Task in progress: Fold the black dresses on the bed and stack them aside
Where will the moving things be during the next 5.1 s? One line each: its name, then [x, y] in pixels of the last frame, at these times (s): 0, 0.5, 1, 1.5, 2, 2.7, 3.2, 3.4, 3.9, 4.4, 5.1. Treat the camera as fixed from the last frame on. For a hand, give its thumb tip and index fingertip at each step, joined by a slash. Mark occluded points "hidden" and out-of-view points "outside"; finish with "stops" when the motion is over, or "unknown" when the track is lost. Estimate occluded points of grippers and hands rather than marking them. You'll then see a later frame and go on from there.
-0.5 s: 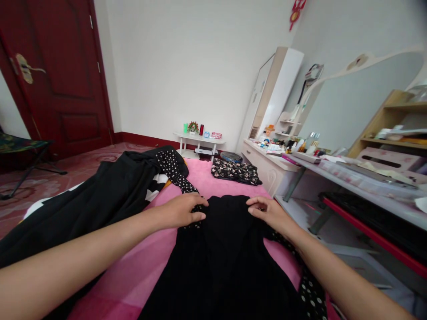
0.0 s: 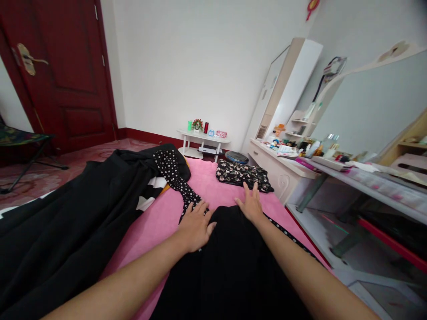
black dress with polka-dot sleeves: [234, 271] [234, 271] [234, 271] [229, 295] [222, 291] [215, 275] [216, 258] [212, 239] [208, 301] [222, 280] [223, 263]
left hand: [216, 221]/[214, 209] [216, 220]/[216, 209] [216, 219]/[215, 208] [214, 223]/[211, 212] [165, 180]/[177, 182] outside outside outside/[89, 311] outside [219, 225]/[218, 208] unknown
right hand: [237, 197]/[244, 183] [232, 182]/[233, 174] [230, 186]/[233, 180] [258, 238]/[259, 214] [297, 208]/[289, 198] outside outside/[277, 313] outside/[302, 317] outside [266, 214]/[270, 205] [279, 216]/[275, 210]

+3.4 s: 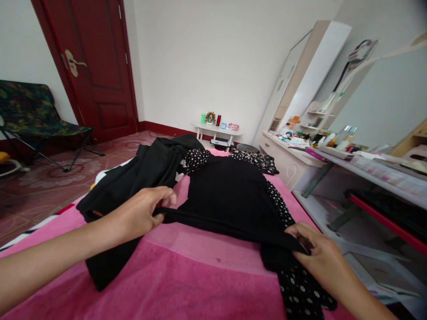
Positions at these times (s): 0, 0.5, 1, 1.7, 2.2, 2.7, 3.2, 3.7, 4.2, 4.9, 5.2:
black dress with polka-dot sleeves: [228, 200] [226, 232] [235, 227] [235, 222] [233, 217] [228, 215] [227, 214] [228, 216] [229, 218] [227, 220] [223, 225]
left hand: [160, 216]/[172, 212] [135, 248]/[149, 253] [233, 193]/[232, 183] unknown
right hand: [298, 250]/[286, 238] [322, 316]/[302, 295] [270, 190]/[275, 184] [281, 194]/[279, 190] [241, 178]/[239, 174] [242, 176]/[240, 174] [235, 176]/[235, 170] [234, 177]/[233, 172] [235, 177]/[235, 173] [241, 179]/[246, 176] [241, 184]/[245, 180]

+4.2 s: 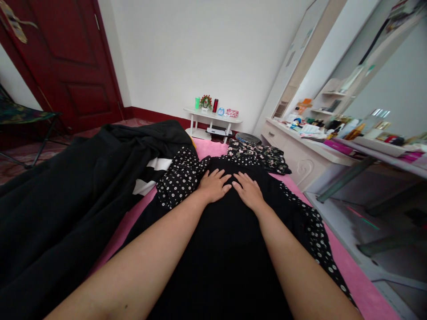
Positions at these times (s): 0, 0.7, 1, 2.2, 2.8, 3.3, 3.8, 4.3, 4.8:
black dress with polka-dot sleeves: [223, 249] [220, 255] [213, 269] [203, 287] [210, 265] [220, 239] [219, 231] [219, 235] [215, 238]
right hand: [234, 183]/[233, 175] [243, 185]/[249, 179] [243, 194]/[248, 186] [245, 196]/[249, 188] [245, 197]/[248, 189] [251, 172]/[253, 169] [245, 169]/[254, 166] [237, 170]/[248, 160] [233, 173]/[240, 167]

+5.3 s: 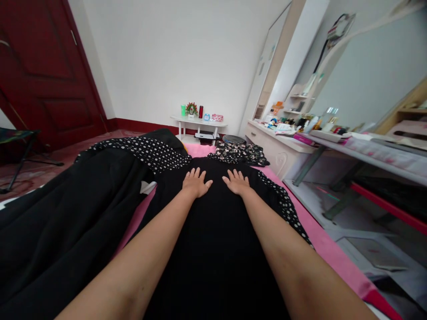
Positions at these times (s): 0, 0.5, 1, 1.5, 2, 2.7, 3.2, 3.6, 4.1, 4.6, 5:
black dress with polka-dot sleeves: [213, 240] [222, 266] [221, 262] [225, 271] [220, 268] [225, 267] [229, 245] [228, 237] [227, 232] [227, 257] [230, 261]
left hand: [212, 180]/[204, 171] [209, 190]/[201, 180] unknown
right hand: [224, 176]/[229, 171] [286, 228]/[283, 219] [324, 259]/[318, 246] [326, 170]/[329, 158] [291, 264]/[306, 271] [342, 283]/[342, 278] [268, 190]/[263, 183] [268, 170]/[272, 162] [243, 174]/[246, 168] [284, 209]/[284, 211] [356, 306]/[324, 262]

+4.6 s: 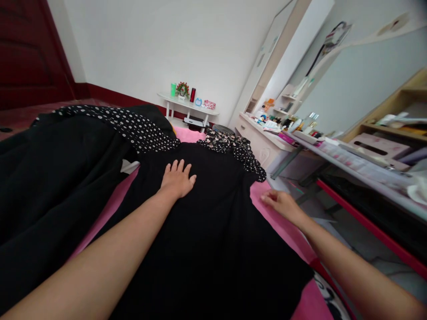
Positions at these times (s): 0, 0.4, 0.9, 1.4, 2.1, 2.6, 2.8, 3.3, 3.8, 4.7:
black dress with polka-dot sleeves: [207, 236] [209, 238] [209, 238] [203, 217] [183, 228] [182, 223] [183, 220] [195, 228] [187, 232] [202, 231]
right hand: [262, 196]/[261, 198] [304, 268]/[287, 237] [284, 235]/[276, 226] [229, 166]/[233, 162] [202, 178]/[204, 169] [203, 177]/[204, 169] [203, 178]/[204, 170] [202, 182]/[198, 178] [193, 181]/[202, 166] [195, 161]/[200, 153]

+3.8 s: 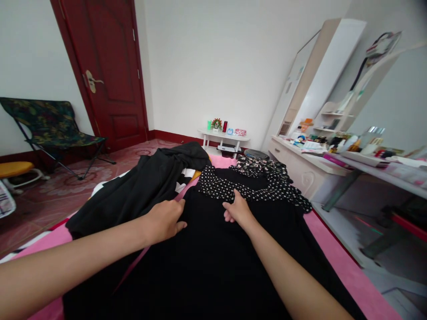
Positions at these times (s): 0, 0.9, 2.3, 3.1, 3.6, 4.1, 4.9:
black dress with polka-dot sleeves: [220, 253] [234, 252] [244, 247] [251, 230] [255, 229] [252, 231] [241, 279]
left hand: [184, 223]/[183, 205] [193, 255]/[189, 245] [236, 203]/[232, 193] [238, 204]/[235, 193] [239, 202]/[234, 188] [241, 204]/[235, 192] [236, 215]/[241, 207]
right hand: [225, 203]/[234, 190] [227, 185]/[231, 178] [258, 200]/[258, 192] [232, 176]/[235, 177] [247, 174]/[250, 177] [227, 173]/[227, 171] [241, 205]/[237, 196]

